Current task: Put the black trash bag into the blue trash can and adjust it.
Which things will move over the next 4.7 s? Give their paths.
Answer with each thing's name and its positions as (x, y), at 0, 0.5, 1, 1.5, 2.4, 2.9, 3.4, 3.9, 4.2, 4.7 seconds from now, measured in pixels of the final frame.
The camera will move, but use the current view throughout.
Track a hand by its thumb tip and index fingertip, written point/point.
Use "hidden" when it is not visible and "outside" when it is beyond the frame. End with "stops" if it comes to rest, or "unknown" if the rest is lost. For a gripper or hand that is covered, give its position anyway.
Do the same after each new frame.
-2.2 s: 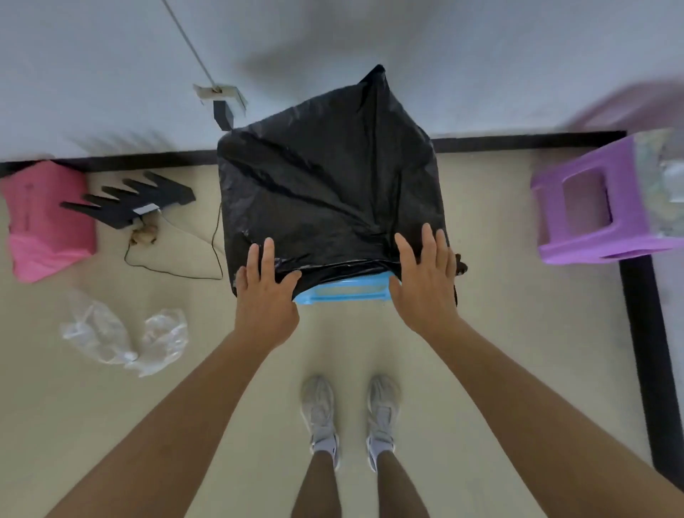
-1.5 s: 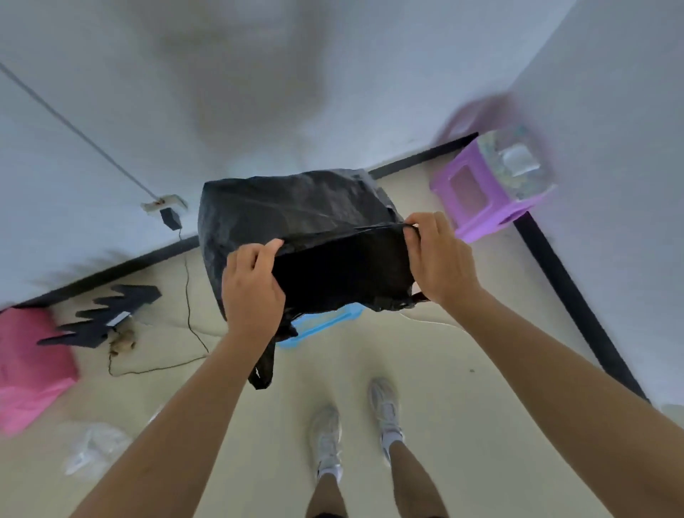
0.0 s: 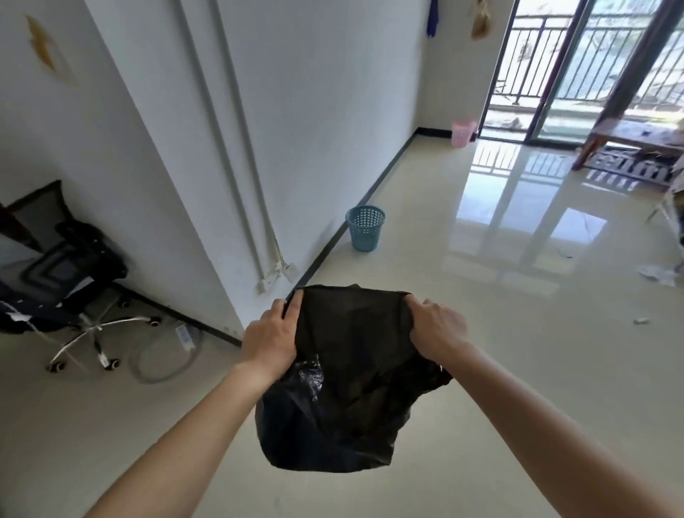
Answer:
black trash bag: (342, 379) (412, 230) (405, 169) (390, 120) (380, 180) (368, 210) (366, 226) stops
left hand: (282, 333)/(296, 288) (368, 197)/(384, 173) (363, 154)/(366, 154) (366, 129)/(363, 117) (373, 183)/(364, 178) (367, 213)/(357, 204) (369, 222)/(361, 225) (350, 221)/(350, 217) (345, 216)/(344, 212) (352, 220)/(354, 218)
right hand: (417, 318)/(406, 299) (466, 216)/(463, 185) (441, 146)/(432, 130) (420, 109)/(416, 96) (389, 166)/(384, 160) (380, 204)/(373, 196) (376, 227)/(374, 227) (376, 205)/(373, 204) (373, 203)/(366, 200) (366, 210)/(365, 210)

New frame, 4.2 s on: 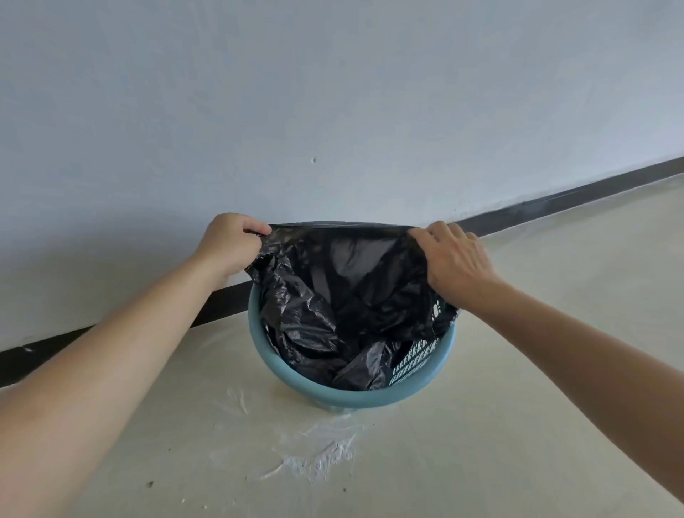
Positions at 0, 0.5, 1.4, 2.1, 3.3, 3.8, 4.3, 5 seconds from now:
black trash bag: (347, 299) (340, 309) (361, 257) (356, 257) (351, 264) (350, 271) (343, 272) (344, 276)
left hand: (249, 242)/(271, 227) (284, 277)/(285, 275) (296, 250)/(299, 260) (271, 318)/(276, 316) (373, 337)/(382, 337) (356, 331)/(348, 321) (320, 305)/(308, 322) (314, 291)/(298, 263)
right hand: (437, 256)/(416, 228) (394, 268)/(398, 264) (434, 266)/(458, 239) (468, 280)/(443, 276) (436, 306)/(430, 314) (456, 280)/(445, 281) (422, 261)/(414, 232) (399, 258)/(402, 220)

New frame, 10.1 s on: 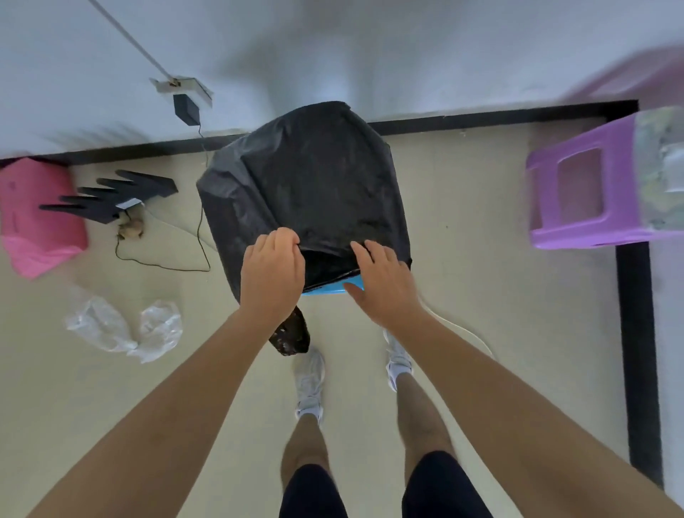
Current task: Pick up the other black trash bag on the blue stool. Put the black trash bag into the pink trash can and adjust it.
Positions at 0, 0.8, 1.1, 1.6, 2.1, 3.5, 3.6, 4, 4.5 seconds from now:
black trash bag: (308, 203) outside hidden hidden hidden hidden hidden hidden hidden

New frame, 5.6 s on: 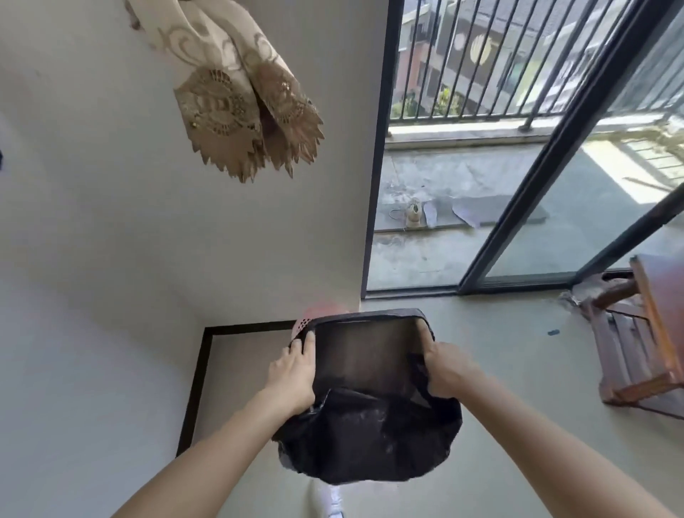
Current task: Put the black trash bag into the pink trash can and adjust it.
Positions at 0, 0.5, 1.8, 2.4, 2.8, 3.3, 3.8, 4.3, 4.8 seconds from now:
black trash bag: (369, 397) (342, 311) (328, 349) (331, 347) (329, 347) (328, 347) (331, 337) stops
left hand: (302, 390)/(307, 326) (317, 322)/(300, 290) (315, 344)/(315, 332) (300, 338)/(305, 329) (302, 329)/(300, 326) (311, 330)/(305, 335) (312, 329)/(309, 333) (311, 343)/(311, 331) (311, 349)/(311, 340)
right hand: (431, 375)/(420, 312) (372, 295)/(369, 264) (337, 358)/(343, 348) (358, 323)/(352, 315) (349, 321)/(348, 313) (342, 326)/(348, 326) (358, 317)/(360, 315) (350, 326)/(352, 315) (344, 326)/(345, 313)

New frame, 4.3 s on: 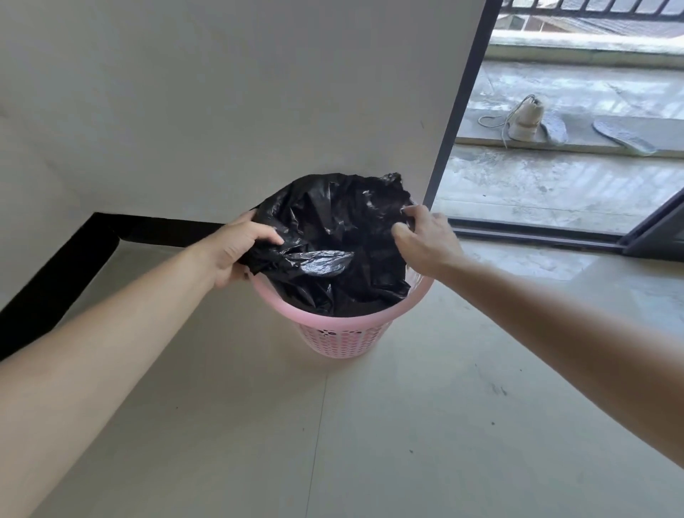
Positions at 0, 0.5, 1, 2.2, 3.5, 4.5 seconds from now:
black trash bag: (333, 244) (341, 237) (352, 241) (362, 260) (338, 238) (355, 248)
left hand: (282, 246)/(288, 220) (280, 268)/(286, 244) (280, 257)/(278, 251) (278, 325)/(300, 325) (352, 326)/(344, 303) (310, 249)/(289, 211)
right hand: (397, 227)/(406, 210) (382, 230)/(389, 203) (436, 249)/(424, 255) (415, 322)/(402, 321) (432, 291)/(415, 285) (422, 245)/(426, 201)

